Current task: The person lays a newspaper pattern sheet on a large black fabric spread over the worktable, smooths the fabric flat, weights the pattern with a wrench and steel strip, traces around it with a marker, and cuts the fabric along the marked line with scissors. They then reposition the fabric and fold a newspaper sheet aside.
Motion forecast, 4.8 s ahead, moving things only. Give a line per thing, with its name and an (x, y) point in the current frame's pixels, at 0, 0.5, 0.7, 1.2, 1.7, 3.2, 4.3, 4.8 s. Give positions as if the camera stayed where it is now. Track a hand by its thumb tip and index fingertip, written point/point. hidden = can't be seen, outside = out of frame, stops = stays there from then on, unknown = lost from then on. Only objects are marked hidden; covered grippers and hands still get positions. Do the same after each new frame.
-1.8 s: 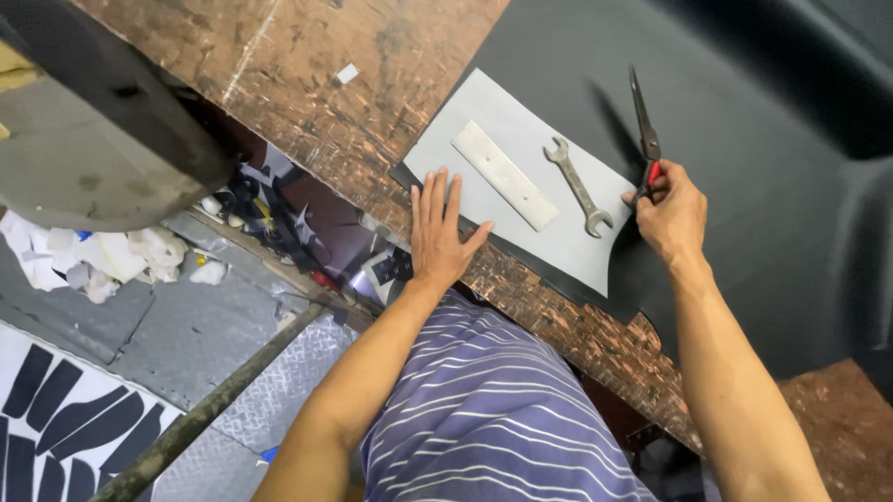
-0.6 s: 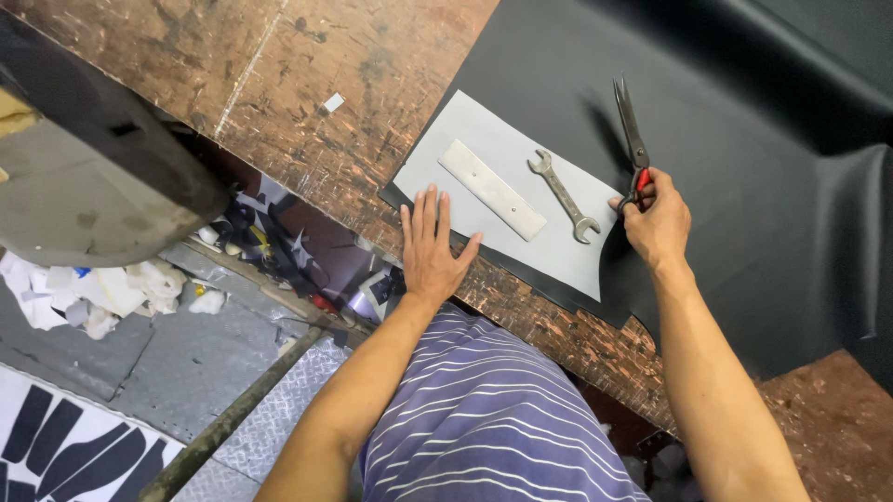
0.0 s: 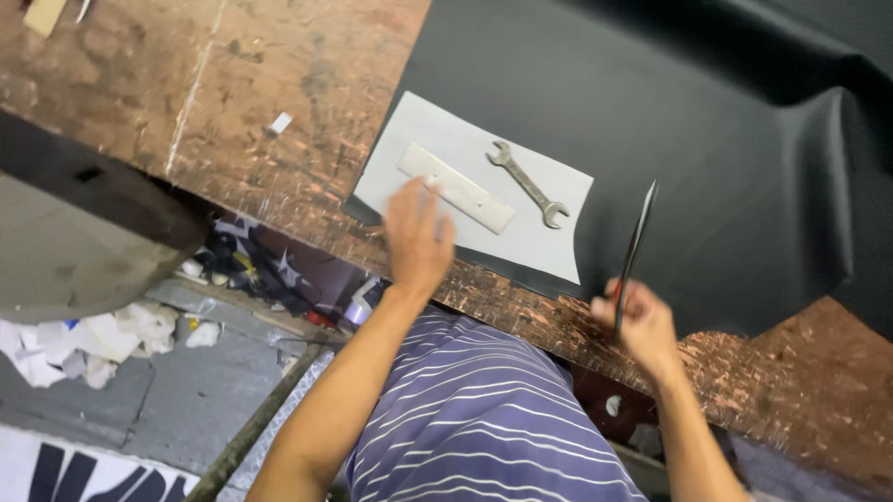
red and black handled scissors: (629, 262) (588, 376) (586, 357) (588, 350) (586, 347) (573, 323) (555, 320) (545, 317)
left hand: (448, 218)/(439, 188) (542, 243)/(552, 208) (542, 246)/(544, 209) (559, 264)/(570, 201) (560, 264)/(573, 204) (562, 239)/(574, 202) (555, 227)/(575, 199) (556, 227)/(576, 197)
right hand: (595, 310)/(608, 294) (585, 424)/(579, 402) (578, 406)/(578, 381) (577, 398)/(582, 381) (578, 395)/(580, 378) (558, 371)/(564, 355) (530, 338)/(537, 332) (520, 316)/(527, 311)

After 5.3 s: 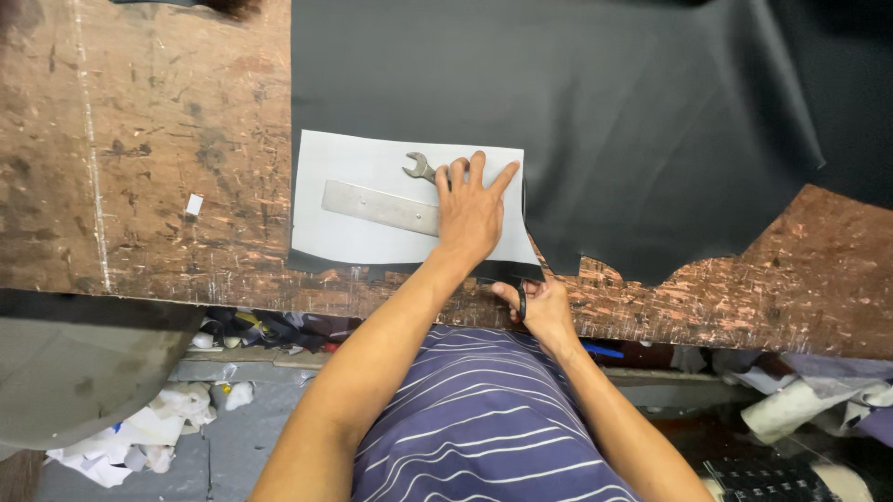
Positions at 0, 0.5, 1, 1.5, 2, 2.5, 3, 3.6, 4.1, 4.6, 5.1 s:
red and black handled scissors: (523, 272) (523, 243) (532, 231) (613, 251) (600, 237) (596, 250) (602, 249) (567, 244) (540, 242) (507, 241) (473, 245)
black fabric offcut strip: hidden hidden hidden hidden hidden hidden hidden (493, 252) (492, 251) (485, 248) (474, 250)
left hand: (496, 199)/(516, 162) (496, 200)/(517, 161) (503, 196)/(510, 154) (516, 271)/(519, 265) (531, 253)/(537, 251) (530, 258)/(536, 255) (531, 258)/(537, 255) (531, 257)/(539, 262) (533, 259)/(540, 259) stops
right hand: (495, 287)/(505, 284) (492, 269)/(514, 275) (508, 261)/(515, 260) (653, 280)/(629, 276) (654, 264)/(635, 253) (649, 287)/(633, 268) (653, 287)/(643, 269) (617, 279)/(605, 262) (590, 273)/(579, 256) (555, 272)/(547, 257) (518, 277)/(516, 259)

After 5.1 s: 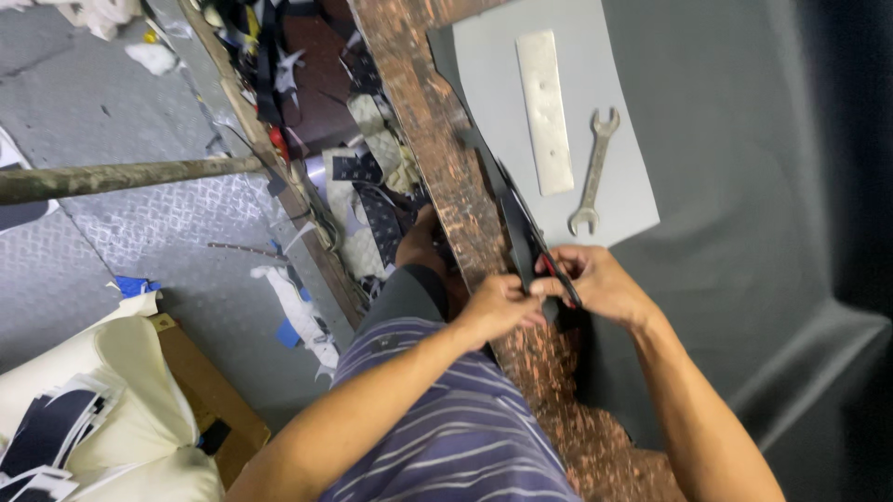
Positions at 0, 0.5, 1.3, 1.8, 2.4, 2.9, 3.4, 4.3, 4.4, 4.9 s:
red and black handled scissors: (534, 230) (516, 201) (493, 170) (475, 155) (463, 131) (450, 119) (453, 218) (368, 95) (366, 90) (366, 81)
black fabric offcut strip: (515, 231) (505, 214) (516, 251) (509, 259) (509, 268) (502, 271) hidden hidden hidden hidden
left hand: (541, 296)/(539, 296) (542, 296)/(543, 296) (540, 302)/(540, 304) (528, 307)/(527, 311) (520, 323)/(520, 324) (509, 322)/(511, 325) outside (432, 48)/(431, 55) (431, 47)/(429, 52) (426, 43)/(423, 47)
right hand: (532, 288)/(540, 277) (512, 257)/(522, 248) (478, 221)/(492, 216) (454, 203)/(468, 201) (433, 176)/(449, 173) (422, 158)/(438, 163) (422, 255)/(438, 249) (298, 78)/(321, 89) (296, 71)/(323, 84) (293, 54)/(320, 75)

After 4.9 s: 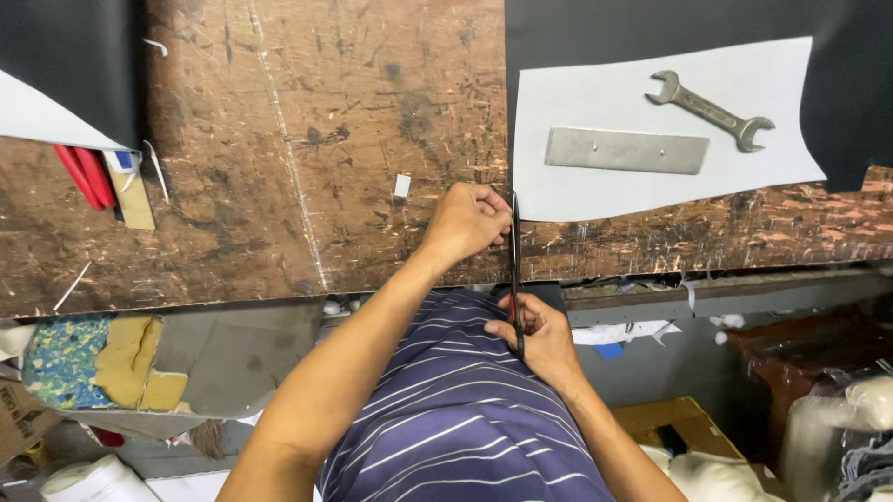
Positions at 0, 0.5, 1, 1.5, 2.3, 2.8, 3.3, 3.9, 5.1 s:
red and black handled scissors: (515, 275) (513, 275) (512, 258) (512, 225) (514, 184) (535, 173) (814, 133) outside (865, 20)
left hand: (505, 216)/(505, 218) (505, 216)/(505, 218) (502, 216)/(503, 217) (487, 215)/(490, 214) (481, 214)/(483, 215) (480, 211)/(481, 214) (489, 196)/(472, 189) (743, 114)/(679, 44) (757, 113)/(681, 79)
right hand: (488, 328)/(499, 308) (484, 327)/(496, 311) (484, 309)/(493, 294) (485, 275)/(493, 262) (486, 228)/(494, 223) (519, 222)/(519, 217) (779, 190)/(767, 181) outside outside/(891, 36)

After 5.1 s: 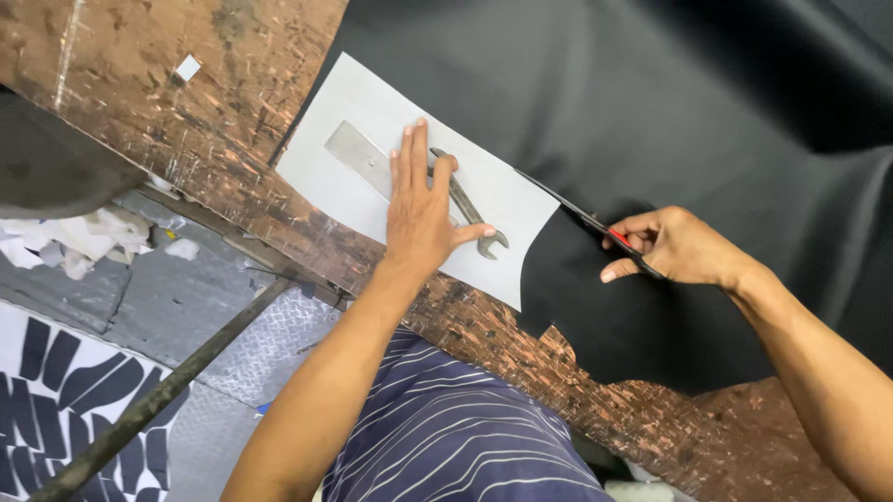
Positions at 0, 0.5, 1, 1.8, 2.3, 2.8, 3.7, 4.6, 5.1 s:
red and black handled scissors: (596, 224) (578, 207) (575, 198) (529, 170) (503, 152) (493, 142) (461, 119) (440, 102) (478, 173)
open-ended steel wrench: (466, 204) (466, 204) (466, 204) (466, 204) (466, 204) (466, 204) (466, 204) (466, 204) (449, 175)
left hand: (494, 234)/(456, 167) (496, 232)/(454, 168) (499, 232)/(458, 169) (418, 137)/(398, 100) (415, 134)/(368, 77) (411, 133)/(367, 77) (406, 132)/(356, 74) (408, 131)/(358, 77) (386, 122)/(336, 70)
right hand: (605, 279)/(607, 249) (582, 262)/(584, 236) (577, 252)/(583, 229) (529, 227)/(535, 198) (499, 211)/(506, 183) (486, 200)/(494, 173) (451, 178)/(467, 156) (425, 156)/(441, 135) (460, 220)/(506, 178)

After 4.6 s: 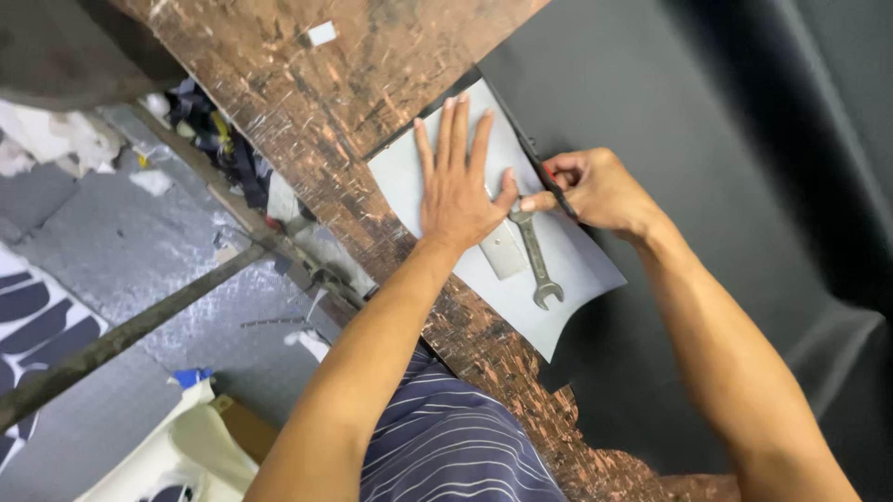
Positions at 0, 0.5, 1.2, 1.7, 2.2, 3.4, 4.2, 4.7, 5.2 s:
red and black handled scissors: (532, 152) (542, 227) (585, 340) (655, 492) outside outside stops
open-ended steel wrench: (534, 254) (527, 224) (575, 347) (662, 492) outside hidden hidden hidden hidden
flat steel strip: (495, 244) (495, 244) (512, 263) (607, 433) outside outside hidden hidden hidden
white pattern sheet: (497, 220) (497, 220) (485, 197) (545, 295) (624, 333) (690, 456) stops
left hand: (507, 173)/(484, 111) (492, 159)/(468, 98) (471, 162)/(409, 100) (561, 332)/(553, 278) (658, 428)/(667, 396) outside (882, 455)/outside stops
right hand: (524, 205)/(536, 188) (531, 271)/(586, 247) (570, 393)/(613, 392) outside outside outside outside outside outside

